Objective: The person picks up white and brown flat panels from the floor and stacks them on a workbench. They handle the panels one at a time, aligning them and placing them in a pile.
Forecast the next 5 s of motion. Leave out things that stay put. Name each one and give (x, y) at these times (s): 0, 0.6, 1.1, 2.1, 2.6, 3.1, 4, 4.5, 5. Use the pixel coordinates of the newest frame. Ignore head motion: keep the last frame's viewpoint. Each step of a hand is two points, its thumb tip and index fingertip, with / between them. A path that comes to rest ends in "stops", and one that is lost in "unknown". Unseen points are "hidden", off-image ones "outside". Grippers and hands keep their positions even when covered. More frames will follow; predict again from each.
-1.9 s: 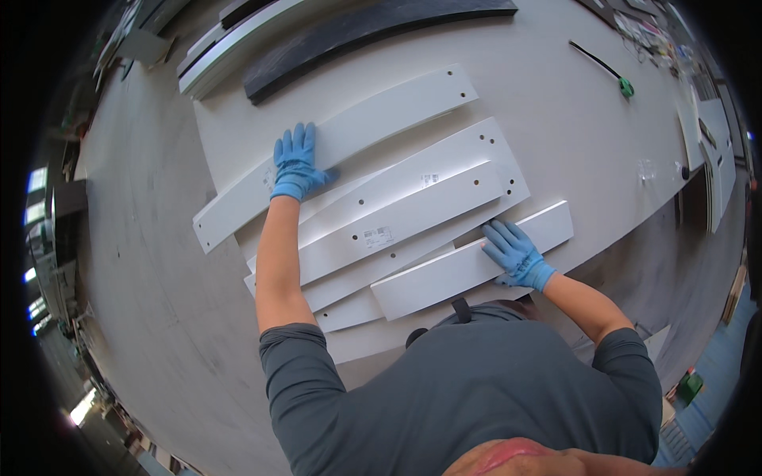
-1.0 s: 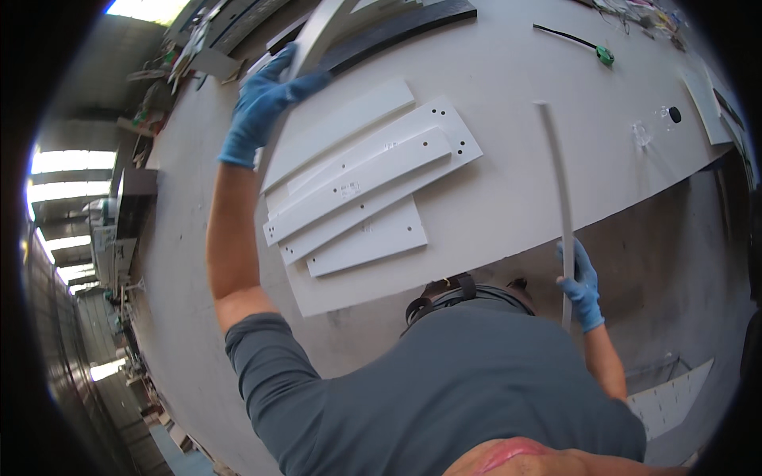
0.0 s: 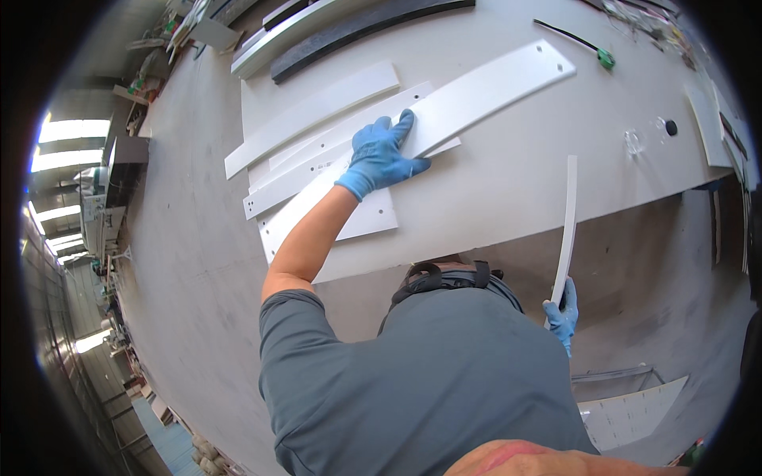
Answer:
long white panel with corner holes: (407, 136) (372, 155) (386, 155) hidden hidden hidden hidden hidden hidden
short white panel: (567, 244) (500, 192) (503, 199) (622, 303) (683, 375) (702, 384) (709, 346) (724, 342) (747, 313)
left hand: (424, 165)/(406, 118) (358, 154)/(347, 118) (317, 126)/(305, 97) unknown
right hand: (547, 303)/(566, 279) (500, 257)/(521, 229) (493, 256)/(522, 232) (588, 350)/(606, 332) (680, 392)/(678, 365) (703, 397)/(706, 377) (708, 353)/(703, 350) (721, 349)/(719, 346) unknown

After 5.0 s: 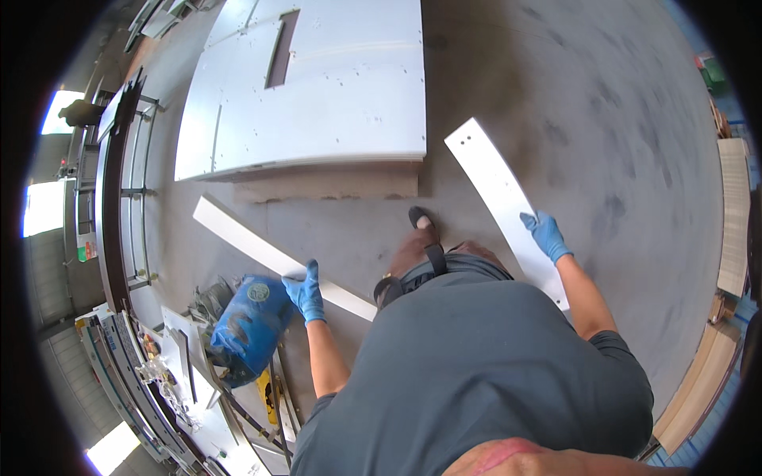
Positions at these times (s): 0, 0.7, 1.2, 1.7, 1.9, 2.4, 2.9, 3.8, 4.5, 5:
short white panel: (510, 208) (365, 33) (330, 43) (335, 39) (340, 44) (344, 42) (348, 39) (344, 36) stops
long narrow white panel with label: (281, 263) (328, 261) (391, 262) (369, 243) (367, 240) (369, 228) (370, 229) (372, 231) (373, 235) (318, 190)
left hand: (314, 259)/(294, 267) (364, 235)/(335, 267) (417, 229)/(403, 272) (394, 213)/(383, 246) (390, 212)/(379, 243) (396, 199)/(382, 229) unknown
right hand: (523, 216)/(528, 217) (373, 55)/(389, 59) (337, 65)/(347, 63) (397, 76)/(381, 71) (407, 81)/(391, 75) (414, 84)/(396, 75) (427, 72)/(407, 66) (417, 65)/(401, 64) (476, 71)/(479, 65) (413, 90)/(400, 90)

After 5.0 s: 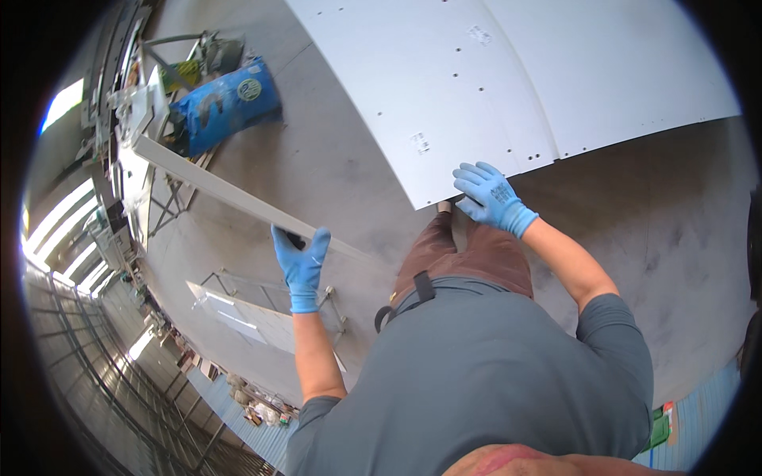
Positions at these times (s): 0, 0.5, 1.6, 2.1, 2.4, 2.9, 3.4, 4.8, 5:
long narrow white panel with label: (272, 217) (255, 250) (694, 343) hidden hidden hidden hidden hidden hidden
left hand: (325, 233)/(287, 217) (268, 312)/(265, 216) (713, 334)/(715, 330) unknown
right hand: (463, 201)/(460, 181) (393, 247)/(380, 204) (646, 358)/(651, 355) (730, 339)/(741, 330) unknown

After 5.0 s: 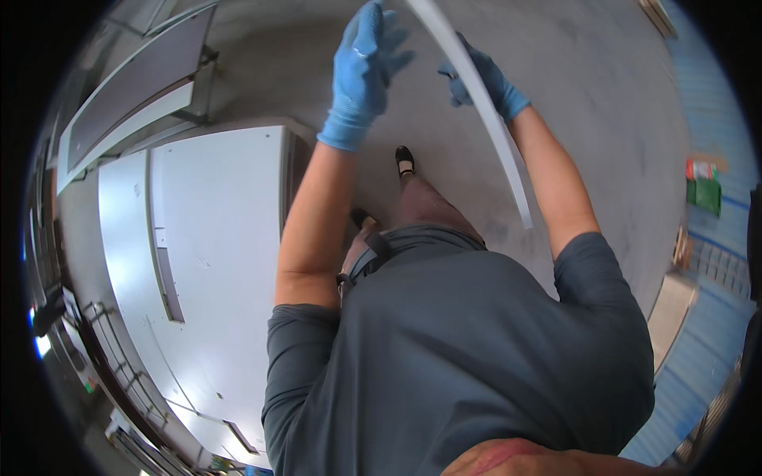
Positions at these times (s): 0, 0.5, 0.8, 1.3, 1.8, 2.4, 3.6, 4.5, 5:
long narrow white panel with label: (473, 83) (233, 98) (203, 140) (169, 171) (157, 198) (158, 214) (166, 225) stops
left hand: (369, 22)/(386, 13) (215, 118)/(219, 106) (188, 175)/(194, 159) (163, 206)/(167, 197) (151, 226)/(154, 221) (154, 208)/(150, 226) (172, 215)/(166, 238) stops
right hand: (449, 54)/(443, 69) (404, 42)/(411, 50) (312, 21)/(323, 29) (204, 54)/(216, 63) (163, 107)/(174, 112) (164, 143)/(174, 138) (165, 154)/(171, 145) (162, 155)/(167, 145) (160, 154)/(164, 148)

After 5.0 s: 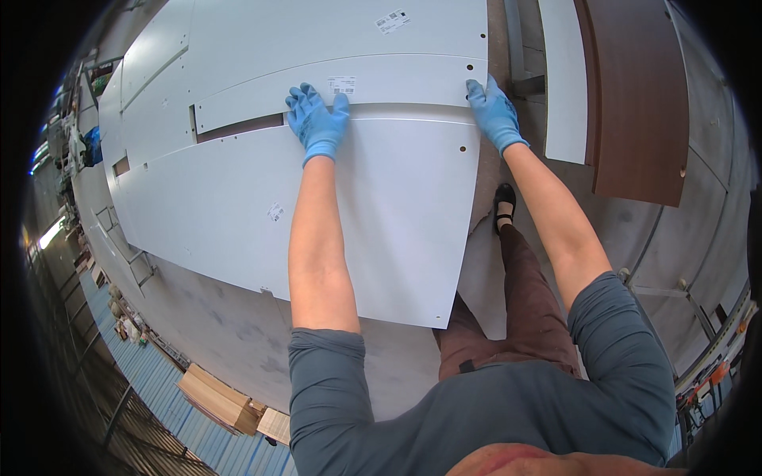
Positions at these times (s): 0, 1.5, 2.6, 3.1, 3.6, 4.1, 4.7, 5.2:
long narrow white panel with label: (333, 83) (290, 80) stops
left hand: (344, 96)/(303, 84) (370, 289)/(341, 282) (379, 386)/(387, 384) (295, 375)/(300, 370) (268, 360)/(269, 357) (241, 353)/(246, 351) (173, 316)/(176, 313) (129, 299)/(130, 295)
right hand: (470, 82)/(482, 76) (526, 243)/(538, 228) (462, 328)/(478, 325) (333, 331)/(341, 329) (262, 320)/(272, 310) (196, 312)/(201, 303) (166, 285)/(170, 278) (125, 304)/(128, 303)

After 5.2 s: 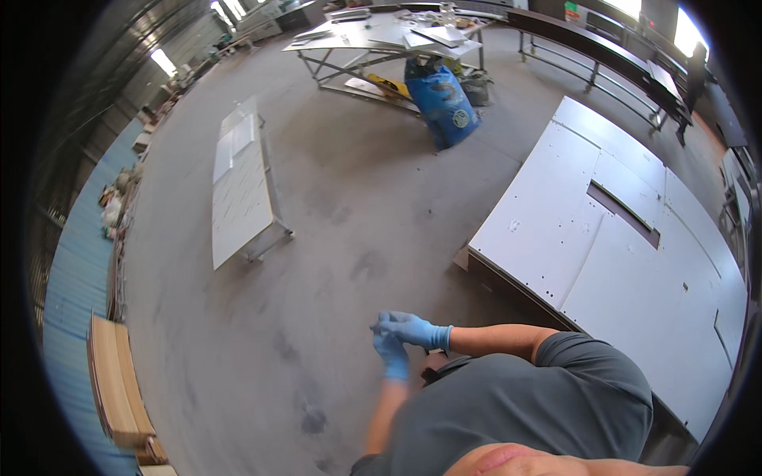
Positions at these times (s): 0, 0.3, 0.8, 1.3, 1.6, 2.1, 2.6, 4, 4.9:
brown panel with label: (431, 36) (431, 36) (431, 36) (431, 36) (431, 36) (425, 30) (423, 31) (309, 43) (306, 36)
left hand: (382, 322)/(388, 318) (391, 216)/(397, 228) (370, 143)/(378, 150) (394, 93)/(401, 100) (401, 81)/(405, 88) (391, 72)/(393, 78) (371, 66)/(374, 71) (308, 46)/(310, 50) (304, 39)/(307, 41)
right hand: (383, 325)/(378, 329) (391, 214)/(382, 219) (377, 128)/(370, 134) (396, 83)/(393, 89) (427, 65)/(430, 68) (439, 44)/(446, 38) (437, 43)/(442, 38) (315, 43)/(315, 41) (309, 37)/(311, 34)

